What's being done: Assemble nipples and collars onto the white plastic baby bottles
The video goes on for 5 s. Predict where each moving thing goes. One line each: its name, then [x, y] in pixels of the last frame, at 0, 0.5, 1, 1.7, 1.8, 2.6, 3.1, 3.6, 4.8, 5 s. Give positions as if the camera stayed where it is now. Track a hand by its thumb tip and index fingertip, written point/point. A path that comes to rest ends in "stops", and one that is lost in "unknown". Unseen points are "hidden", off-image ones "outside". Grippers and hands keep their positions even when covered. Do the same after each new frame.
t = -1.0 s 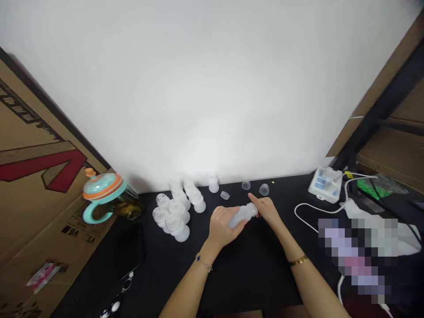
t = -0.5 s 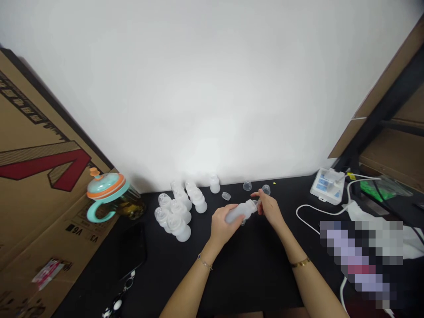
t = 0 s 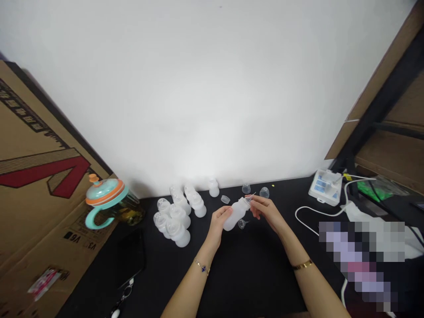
left hand: [233, 208]/[235, 209] [234, 209]/[236, 210] [236, 211]/[235, 211] [240, 214]/[239, 213] [240, 215]/[238, 214] [235, 209]/[236, 211] [234, 209]/[237, 211] [235, 209]/[237, 212] [238, 212]/[236, 210] [238, 213]/[236, 209]
right hand: [250, 201]/[244, 197] [250, 202]/[245, 199] [249, 203]/[248, 205] [249, 201]/[259, 211] [249, 200]/[260, 212] [257, 191]/[249, 197] [250, 202]/[244, 199] [249, 203]/[246, 202] [248, 200]/[248, 206] [248, 200]/[249, 206]

